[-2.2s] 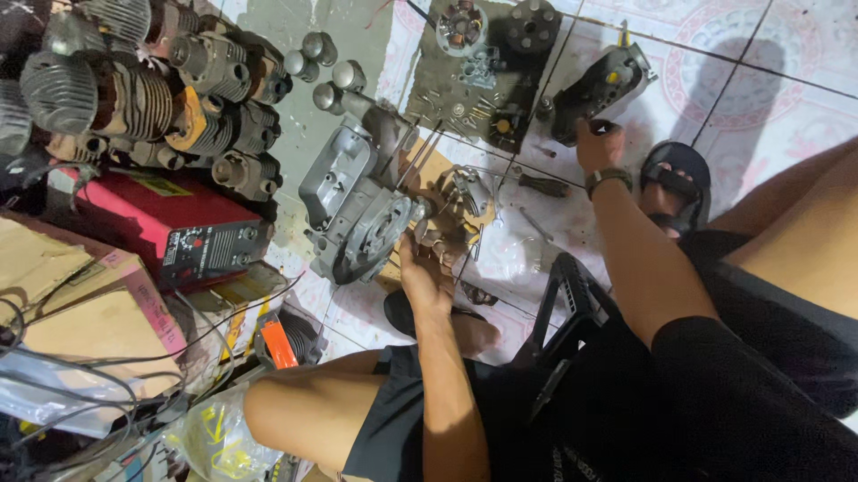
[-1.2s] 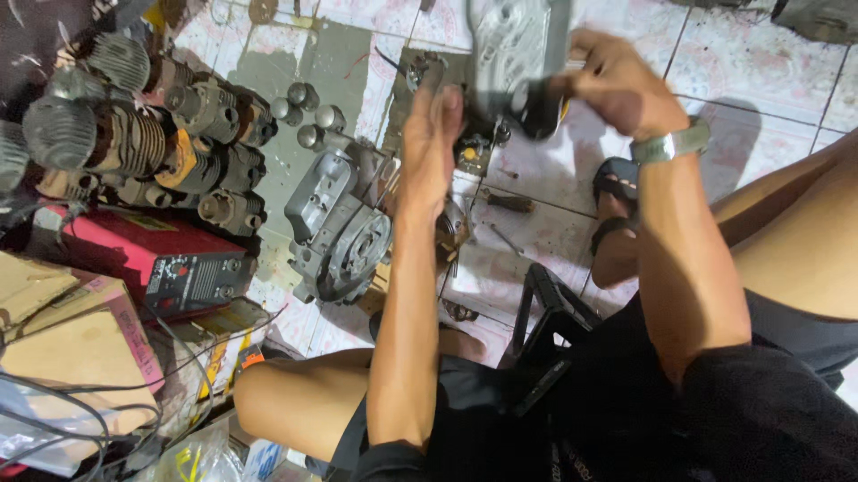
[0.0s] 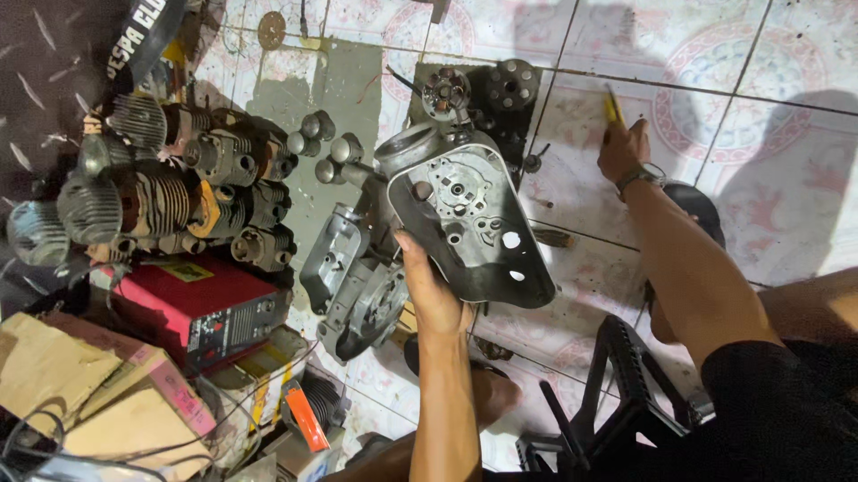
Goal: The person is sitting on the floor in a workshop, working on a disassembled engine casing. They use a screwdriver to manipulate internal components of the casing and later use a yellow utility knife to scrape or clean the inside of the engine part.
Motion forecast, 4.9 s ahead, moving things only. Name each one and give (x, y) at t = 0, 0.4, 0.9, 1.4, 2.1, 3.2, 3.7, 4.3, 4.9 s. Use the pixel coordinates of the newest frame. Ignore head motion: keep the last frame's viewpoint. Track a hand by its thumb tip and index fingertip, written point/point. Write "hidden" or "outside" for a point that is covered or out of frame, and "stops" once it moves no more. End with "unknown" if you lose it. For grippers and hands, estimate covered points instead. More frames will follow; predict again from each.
grey metal engine casing: (468, 218) (475, 230) (478, 259) (494, 299) (493, 299) (500, 305) stops
yellow utility knife: (614, 114) (611, 57) (685, 76) (586, 335) (559, 319) (584, 324) (597, 316) (589, 314) (600, 313)
left hand: (402, 234)/(425, 196) (412, 245)/(445, 211) (412, 245)/(479, 212) (418, 275)/(494, 240) (413, 273)/(484, 237) (427, 279)/(485, 251) (431, 273)/(491, 249) (430, 277)/(482, 250) (435, 273)/(500, 249)
right hand: (601, 141)/(608, 138) (612, 85)/(627, 63) (686, 88)/(680, 47) (554, 337)/(546, 295) (569, 323)/(532, 297) (584, 346)/(540, 309) (572, 338)/(538, 301) (579, 333)/(536, 296) (580, 336)/(542, 293)

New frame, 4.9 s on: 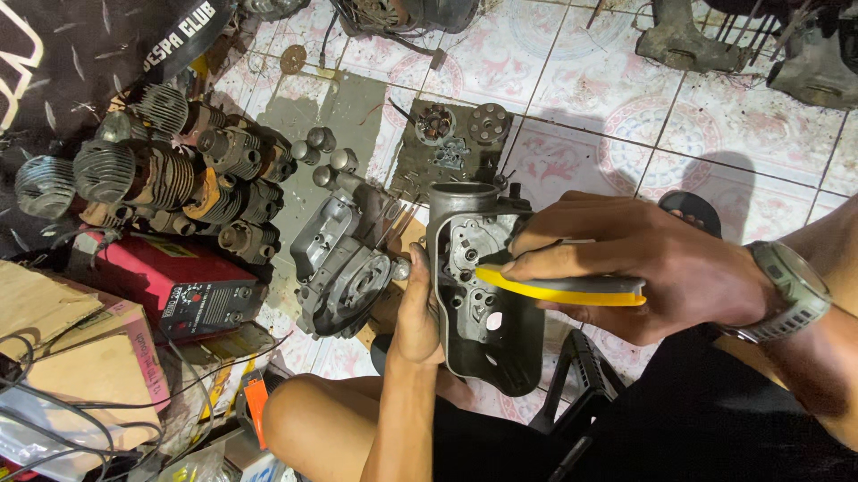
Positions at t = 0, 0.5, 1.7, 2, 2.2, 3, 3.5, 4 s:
grey metal engine casing: (488, 291) (486, 289) (488, 287) (484, 281) (483, 278) (481, 274) (481, 273) (481, 287)
yellow utility knife: (558, 288) (555, 286) (557, 282) (555, 283) (559, 278) (559, 273) (559, 277) (647, 277)
left hand: (419, 257)/(484, 236) (418, 255)/(484, 237) (415, 253)/(484, 233) (411, 257)/(476, 231) (409, 260)/(472, 232) (406, 260)/(461, 226) (406, 262)/(461, 228) (405, 273)/(441, 232)
right hand: (551, 316)/(510, 272) (550, 313)/(510, 275) (551, 314)/(515, 260) (543, 301)/(511, 257) (537, 308)/(514, 254) (530, 302)/(512, 247) (515, 298)/(511, 250) (597, 278)/(591, 247)

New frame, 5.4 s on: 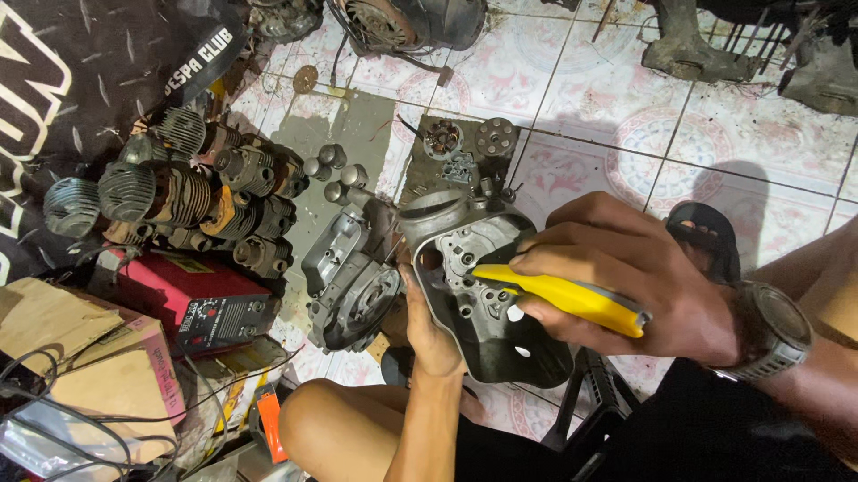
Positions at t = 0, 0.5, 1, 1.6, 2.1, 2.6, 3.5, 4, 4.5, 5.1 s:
grey metal engine casing: (488, 292) (490, 291) (486, 290) (481, 282) (483, 282) (482, 286) (480, 291) (480, 295) (495, 300) (514, 313)
yellow utility knife: (559, 295) (561, 284) (565, 290) (561, 303) (561, 305) (552, 300) (543, 300) (549, 312) (554, 311) (547, 274)
left hand: (406, 278)/(443, 231) (410, 279)/(453, 233) (406, 273)/(454, 224) (402, 274)/(459, 229) (403, 274)/(444, 232) (400, 275)/(462, 227) (400, 276)/(462, 232) (402, 277)/(457, 232) (417, 275)/(460, 246) (451, 271)/(489, 253)
right hand: (527, 315)/(522, 268) (528, 309)/(520, 259) (532, 313)/(521, 267) (526, 323)/(520, 279) (523, 327)/(528, 287) (514, 312)/(527, 274) (513, 317)/(516, 287) (519, 328)/(518, 296) (512, 330)/(519, 277) (502, 307)/(507, 256)

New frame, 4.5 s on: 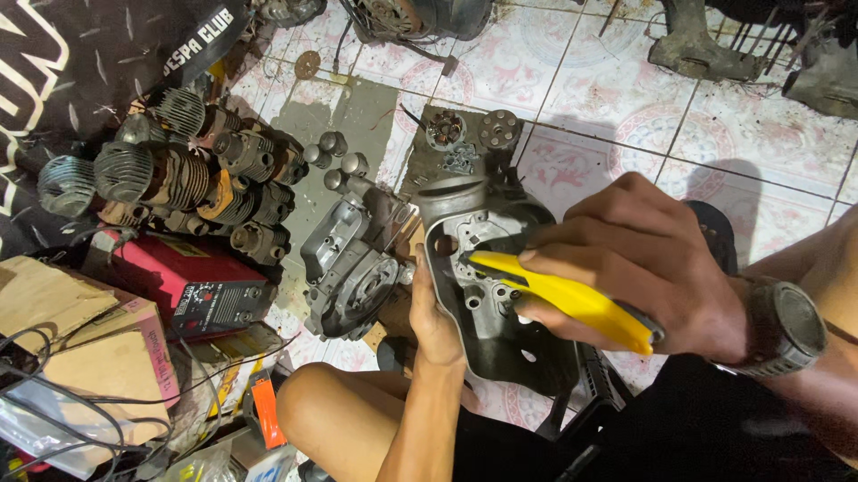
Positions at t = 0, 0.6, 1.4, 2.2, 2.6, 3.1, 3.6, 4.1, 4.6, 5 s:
grey metal engine casing: (499, 289) (517, 303) (522, 306) (520, 304) (519, 305) (517, 305) (514, 303) (516, 302) (517, 300) (512, 296)
yellow utility knife: (563, 297) (558, 260) (549, 243) (543, 248) (553, 249) (554, 251) (551, 251) (550, 252) (549, 286) (553, 297)
left hand: (421, 262)/(466, 234) (456, 259)/(494, 242) (458, 266)/(492, 250) (457, 263)/(497, 240) (455, 262)/(494, 240) (452, 261)/(491, 243) (449, 263)/(480, 242) (451, 261)/(487, 241) (456, 259)/(500, 235) (452, 258)/(491, 234)
right hand: (520, 316)/(530, 262) (511, 292)/(518, 241) (511, 283)/(524, 225) (504, 282)/(519, 226) (511, 280)/(516, 227) (515, 283)/(512, 229) (509, 287)/(514, 232) (510, 296)/(517, 238) (504, 307)/(513, 258) (504, 310)/(513, 263)

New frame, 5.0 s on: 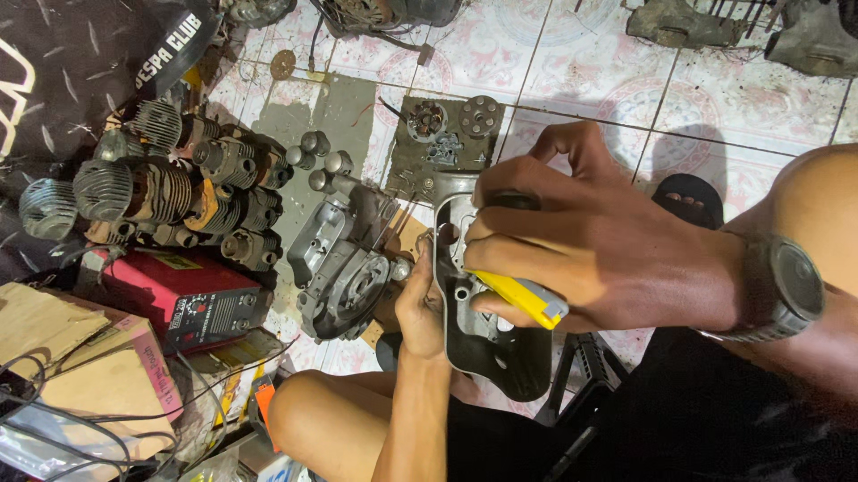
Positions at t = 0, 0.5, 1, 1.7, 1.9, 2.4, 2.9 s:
grey metal engine casing: (491, 291) (486, 283) (485, 278) (477, 274) (468, 271) (468, 268) (446, 265)
left hand: (427, 256)/(465, 228) (420, 254)/(453, 228) (420, 250)/(457, 226) (410, 250)/(445, 229) (401, 247)/(435, 223) (401, 245)/(443, 220) (383, 249)/(416, 214)
right hand: (467, 311)/(473, 263) (474, 317)/(481, 272) (476, 324)/(471, 279) (472, 313)/(476, 276) (483, 307)/(473, 274) (519, 308)/(475, 276) (487, 307)/(468, 274)

